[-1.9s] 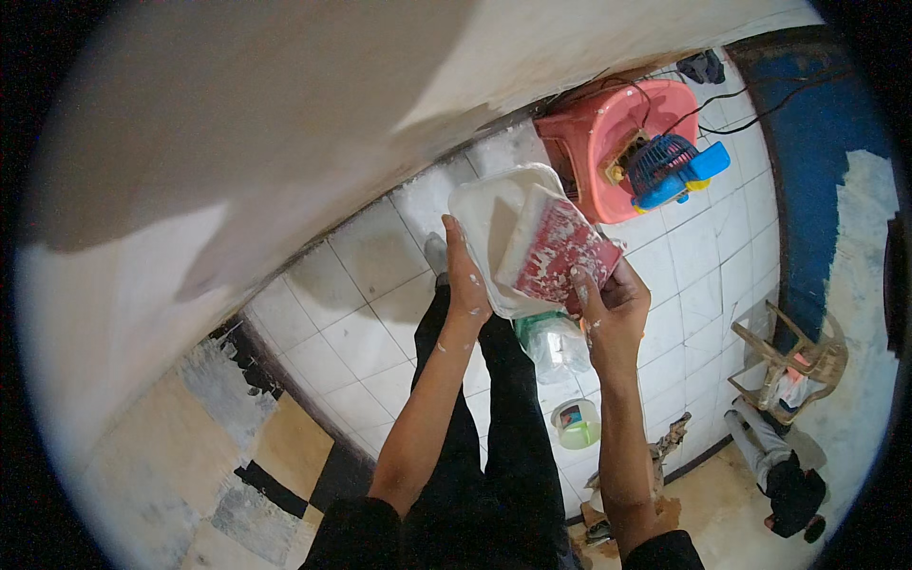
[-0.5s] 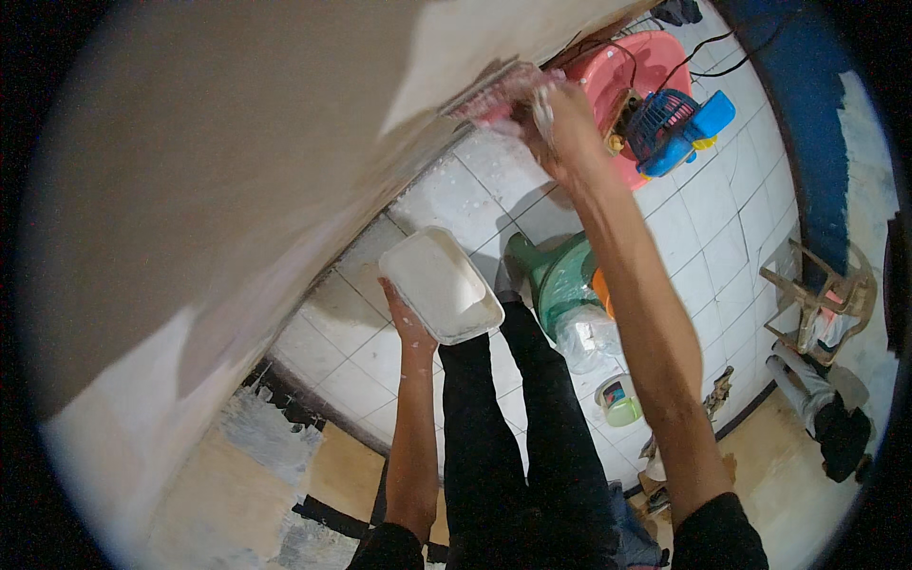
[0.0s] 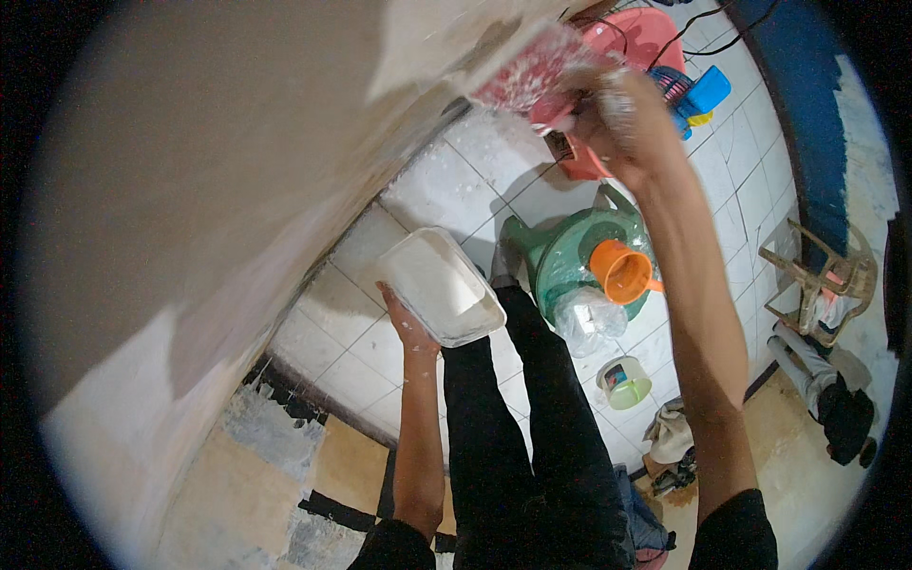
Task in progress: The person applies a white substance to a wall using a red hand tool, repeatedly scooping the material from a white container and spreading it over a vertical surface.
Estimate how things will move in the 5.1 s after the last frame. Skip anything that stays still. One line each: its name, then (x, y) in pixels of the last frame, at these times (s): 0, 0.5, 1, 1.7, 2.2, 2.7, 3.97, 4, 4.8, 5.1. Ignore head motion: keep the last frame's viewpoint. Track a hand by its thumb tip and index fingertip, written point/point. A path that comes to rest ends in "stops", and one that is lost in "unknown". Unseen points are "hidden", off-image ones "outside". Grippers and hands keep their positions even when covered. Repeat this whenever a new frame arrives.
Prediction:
white plastic container: (440, 286) (426, 296) (435, 297) (438, 304) (439, 314) (447, 321) (445, 320) (444, 319) (437, 326) (445, 321)
red putty scraper: (534, 71) (491, 53) (462, 61) (527, 27) (404, 94) (503, 86) (454, 90) (454, 90) (559, 58) (514, 50)
left hand: (379, 286)/(403, 262) (367, 299)/(392, 275) (377, 299)/(400, 276) (379, 306)/(405, 281) (375, 319)/(391, 294) (389, 317)/(409, 295) (386, 318)/(405, 298) (385, 318)/(404, 298) (378, 322)/(398, 300) (385, 314)/(407, 294)
right hand: (574, 66)/(556, 65) (589, 31)/(556, 14) (491, 14)/(479, 22) outside/(656, 10) (383, 143)/(394, 120) (508, 70)/(497, 73) (468, 71)/(457, 77) (466, 67)/(453, 72) (593, 40)/(584, 38) (542, 24)/(535, 29)

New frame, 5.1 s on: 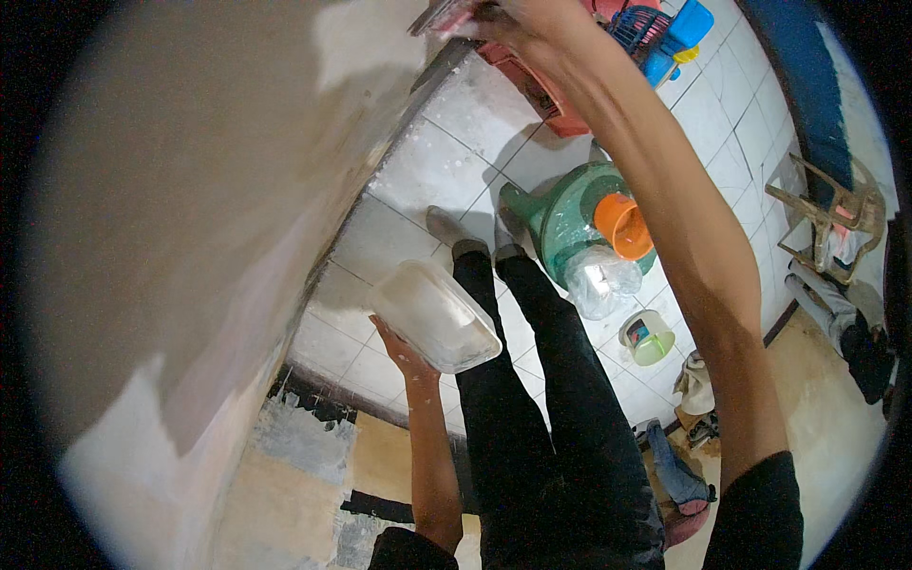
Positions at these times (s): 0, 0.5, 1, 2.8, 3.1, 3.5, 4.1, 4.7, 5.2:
white plastic container: (436, 315) (433, 320) hidden (450, 344) (451, 338) (428, 314) (418, 259) (401, 244) (374, 273)
red putty scraper: (446, 17) (407, 86) (411, 89) (363, 123) (424, 103) (472, 168) (409, 268) (434, 227) (356, 117)
right hand: outside (412, 59)/(404, 66) (406, 78)/(401, 85) (383, 100)/(371, 107) (425, 92)/(420, 94) (510, 182)/(507, 151) (446, 274)/(437, 262) (461, 220)/(453, 208) (378, 113)/(368, 114)

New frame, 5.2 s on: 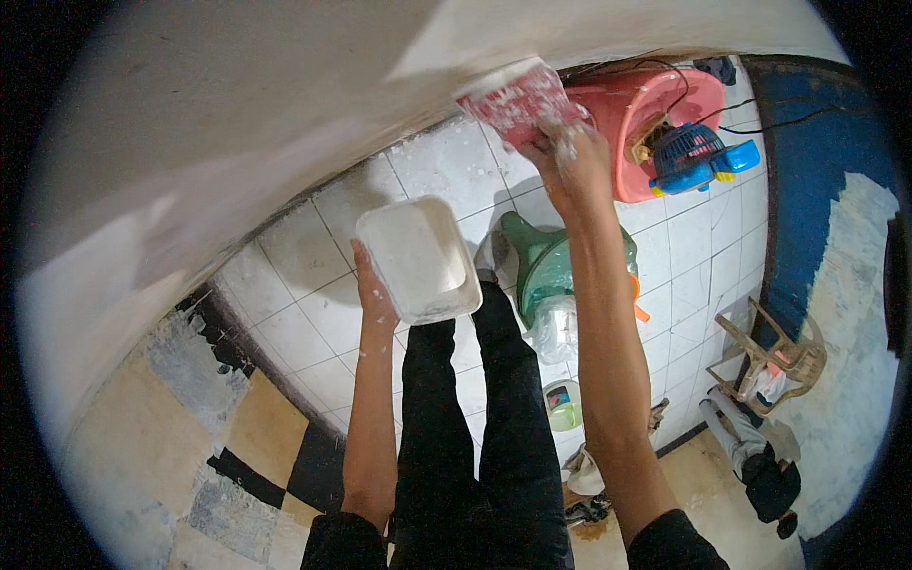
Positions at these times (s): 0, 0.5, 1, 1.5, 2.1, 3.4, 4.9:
white plastic container: (418, 259) (418, 307) (404, 313) (394, 325) (402, 347) (409, 352) (410, 350)
red putty scraper: (522, 103) (533, 108) (535, 73) (500, 62) (558, 29) (619, 26) (599, 105)
left hand: (351, 245)/(386, 223) (359, 292)/(391, 269) (345, 300)/(373, 279) (337, 311)/(365, 288) (345, 342)/(372, 318) (363, 343)/(387, 316) (351, 352)/(373, 325)
right hand: (546, 115)/(533, 108) (546, 115)/(530, 111) (603, 91)/(580, 81) (566, 45)/(538, 40) (618, 30)/(586, 22) (659, 25)/(647, 15) (655, 152)/(628, 132)

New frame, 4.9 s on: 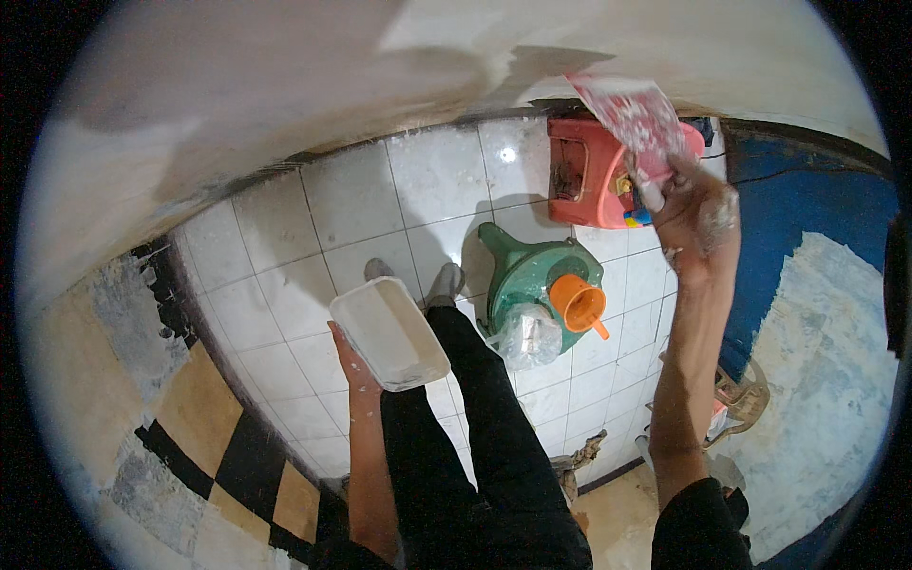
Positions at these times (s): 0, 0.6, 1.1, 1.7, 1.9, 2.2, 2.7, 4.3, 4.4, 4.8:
white plastic container: (389, 333) (379, 338) (390, 329) (405, 322) (403, 323) (400, 325) (401, 323) (414, 301) (420, 291) (418, 269)
red putty scraper: (634, 120) (588, 82) (610, 81) (601, 85) (608, 99) (582, 103) (577, 114) (559, 136) (537, 187) (444, 276)
left hand: (326, 326)/(353, 303) (333, 319)/(360, 298) (329, 319)/(354, 298) (340, 309)/(366, 289) unknown
right hand: (669, 158)/(650, 143) (637, 86)/(624, 78) (630, 69)/(611, 63) (612, 72)/(599, 68) (646, 90)/(622, 85) (593, 88)/(580, 89) (603, 100)/(591, 99) (564, 179)/(577, 159) (562, 224)/(572, 192) (482, 297)/(477, 268)

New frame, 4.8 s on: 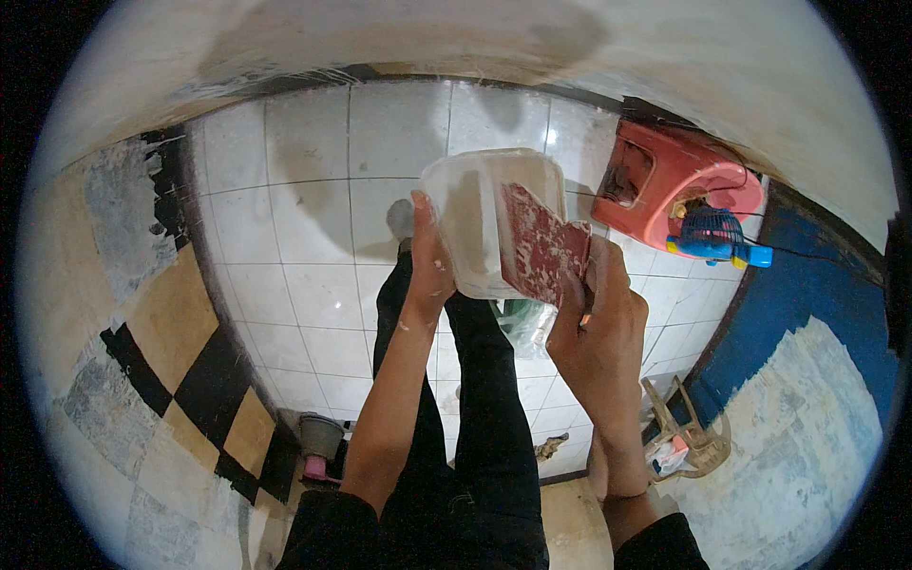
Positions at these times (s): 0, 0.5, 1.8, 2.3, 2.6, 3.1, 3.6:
white plastic container: (493, 224) (519, 233) (424, 229) (416, 280) (397, 289) (414, 290) (419, 293)
red putty scraper: (542, 245) (527, 238) (604, 80) (599, 81) (596, 106) (594, 104) (585, 116)
left hand: (414, 194)/(464, 173) (445, 188)/(500, 192) (355, 200)/(384, 181) (353, 260)/(384, 239) (334, 275)/(361, 252) (347, 276)/(375, 254) (353, 275)/(383, 257)
right hand: (577, 282)/(585, 249) (558, 268)/(565, 231) (633, 79)/(617, 69) (624, 79)/(608, 76) (625, 103)/(605, 97) (613, 107)/(598, 100) (601, 119)/(591, 108)

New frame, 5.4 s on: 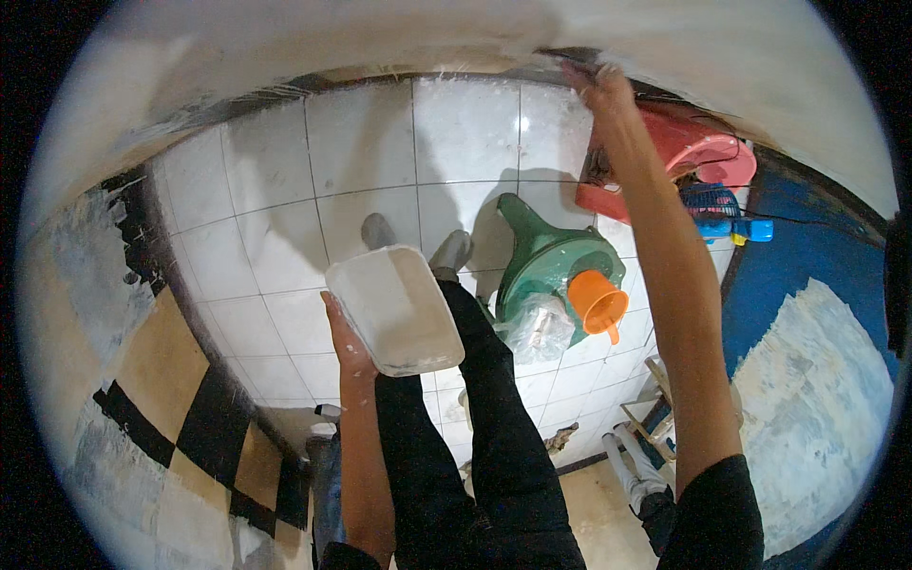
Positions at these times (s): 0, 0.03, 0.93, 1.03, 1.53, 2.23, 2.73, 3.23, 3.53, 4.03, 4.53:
white plastic container: (395, 311) (392, 312) (391, 313) (404, 308) (406, 307) (412, 309) (429, 300) (403, 300) (403, 304) (397, 311) (390, 318)
red putty scraper: (574, 64) (580, 60) (586, 108) (607, 100) (609, 106) (623, 75) (636, 61) (597, 68) (647, 109) (678, 99) (559, 52)
left hand: (320, 296)/(355, 270) (322, 295)/(357, 270) (326, 296)/(356, 272) (333, 292)/(366, 267) (339, 290)/(371, 266) (342, 289)/(372, 270) (355, 285)/(388, 262) (331, 281)/(365, 259) (333, 285)/(363, 266) (328, 291)/(364, 267) (322, 302)/(359, 275)
right hand: (599, 51)/(582, 44) (605, 52)/(589, 44) (626, 110)/(609, 103) (638, 93)/(624, 85) (648, 101)/(628, 91) (644, 74)/(632, 66) (661, 70)/(637, 56) (623, 63)/(607, 57) (666, 120)/(650, 104) (706, 128)/(683, 107) (582, 50)/(567, 45)

